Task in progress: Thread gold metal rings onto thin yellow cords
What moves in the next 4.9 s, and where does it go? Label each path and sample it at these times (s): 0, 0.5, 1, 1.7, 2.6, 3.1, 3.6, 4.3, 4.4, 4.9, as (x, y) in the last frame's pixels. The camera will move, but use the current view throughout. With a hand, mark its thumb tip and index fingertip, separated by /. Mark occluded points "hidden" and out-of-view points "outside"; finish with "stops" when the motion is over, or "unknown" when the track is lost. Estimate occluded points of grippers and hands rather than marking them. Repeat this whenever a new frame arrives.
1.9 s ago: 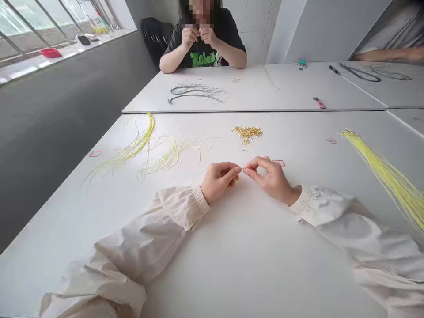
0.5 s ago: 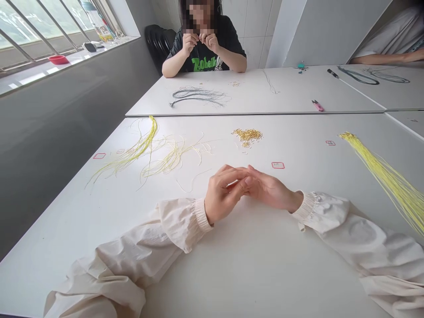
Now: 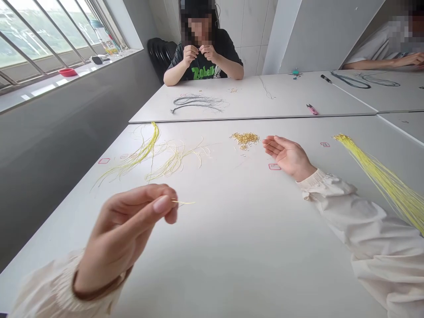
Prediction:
thin yellow cord: (184, 202) (202, 173) (232, 189) (235, 200) (239, 210) (244, 217) (247, 218) (247, 210) stops
right hand: (272, 138)/(266, 140) (258, 155)/(264, 126) (246, 180)/(245, 146) (243, 189)/(234, 166) (244, 173)/(246, 175) (239, 186)/(240, 191) (240, 190)/(242, 196) (243, 196)/(242, 203) (245, 196)/(243, 203) (245, 197)/(246, 203)

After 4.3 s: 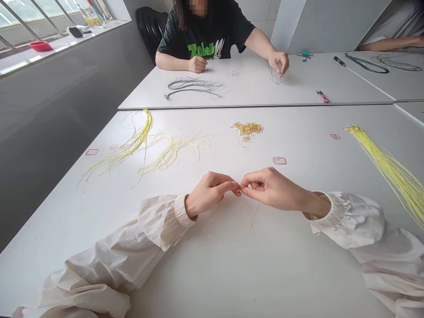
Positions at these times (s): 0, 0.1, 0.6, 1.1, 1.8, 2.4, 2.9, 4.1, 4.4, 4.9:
thin yellow cord: (250, 208) (251, 207) (250, 206) (248, 207) (240, 202) (230, 201) (230, 201) (237, 195) (237, 195) (227, 197)
left hand: (238, 183)/(242, 194) (239, 186)/(243, 198) (239, 194)/(243, 202) (244, 191)/(241, 201) (241, 184)/(239, 192) (234, 172)/(233, 179) (237, 171)/(234, 183) (244, 180)/(241, 191) (243, 180)/(240, 191) (241, 179)/(237, 188)
right hand: (247, 191)/(245, 199) (248, 191)/(246, 199) (248, 192)/(250, 200) (247, 191)/(249, 197) (245, 182)/(247, 186) (246, 182)/(245, 186) (247, 184)/(245, 189) (248, 182)/(246, 186) (249, 183)/(246, 187) (248, 181)/(244, 177)

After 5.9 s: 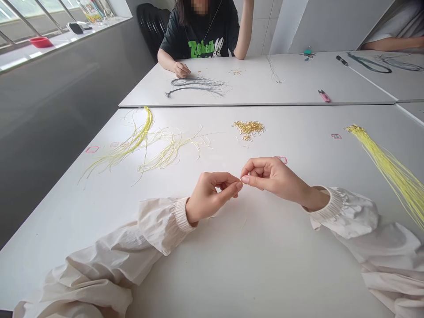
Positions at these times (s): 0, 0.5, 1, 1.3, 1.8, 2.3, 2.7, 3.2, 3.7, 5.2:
thin yellow cord: (238, 194) (230, 193) (235, 194) (235, 194) (233, 202) (231, 197) (231, 194) (232, 196) (232, 195) (238, 196)
left hand: (244, 186)/(241, 194) (240, 173)/(239, 181) (242, 181)/(242, 186) (242, 182)/(241, 190) (243, 182)/(240, 191) (240, 177)/(237, 185) (241, 174)/(238, 183) (245, 177)/(242, 185) (245, 177)/(243, 185) (243, 186)/(241, 195)

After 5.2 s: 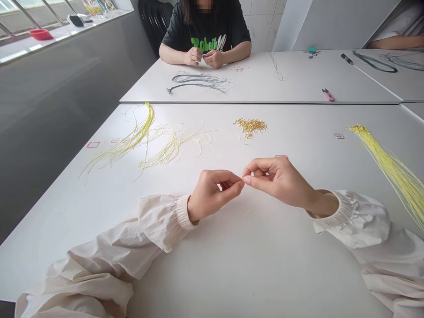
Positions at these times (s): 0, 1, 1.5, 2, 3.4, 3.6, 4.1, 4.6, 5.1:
left hand: (243, 185)/(241, 193) (244, 174)/(242, 181) (247, 175)/(244, 186) (242, 170)/(241, 177) (240, 174)/(240, 181) (241, 178)/(241, 185) (245, 189)/(245, 196) (241, 174)/(239, 182) (244, 183)/(242, 192)

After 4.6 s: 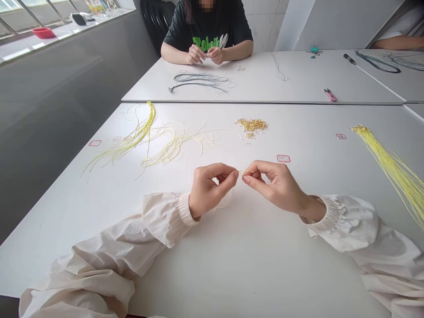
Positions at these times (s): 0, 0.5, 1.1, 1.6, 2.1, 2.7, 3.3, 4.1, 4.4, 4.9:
thin yellow cord: (233, 189) (243, 193) (235, 191) (236, 189) (236, 189) (248, 191) (251, 198) (254, 192) (253, 193) (224, 159)
left hand: (240, 175)/(238, 183) (243, 184)/(241, 192) (240, 178)/(238, 186) (243, 176)/(240, 183) (240, 174)/(238, 180) (240, 182)/(240, 190) (240, 183)/(239, 192) (245, 187)/(243, 195) (244, 185)/(241, 193) (212, 141)/(214, 148)
right hand: (246, 179)/(247, 184) (246, 178)/(247, 185) (243, 178)/(244, 181) (243, 173)/(246, 177) (243, 175)/(245, 179) (246, 180)/(247, 186) (243, 179)/(247, 185) (243, 176)/(244, 182) (242, 177)/(244, 183) (239, 185)/(246, 190)

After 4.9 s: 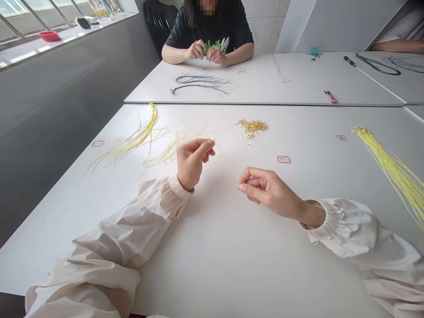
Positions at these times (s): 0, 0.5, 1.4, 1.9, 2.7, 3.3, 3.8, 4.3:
thin yellow cord: (225, 161) (210, 160) (227, 204) (232, 213) (238, 222) (239, 223) stops
left hand: (214, 143)/(215, 150) (186, 122)/(187, 126) (240, 171)/(241, 177) (245, 178)/(247, 187) (251, 174)/(255, 180) (249, 168)/(250, 184) (252, 172)/(249, 183) (251, 174)/(249, 183)
right hand: (240, 187)/(247, 191) (245, 209)/(246, 216) (256, 177)/(251, 168) (251, 179)/(249, 183) stops

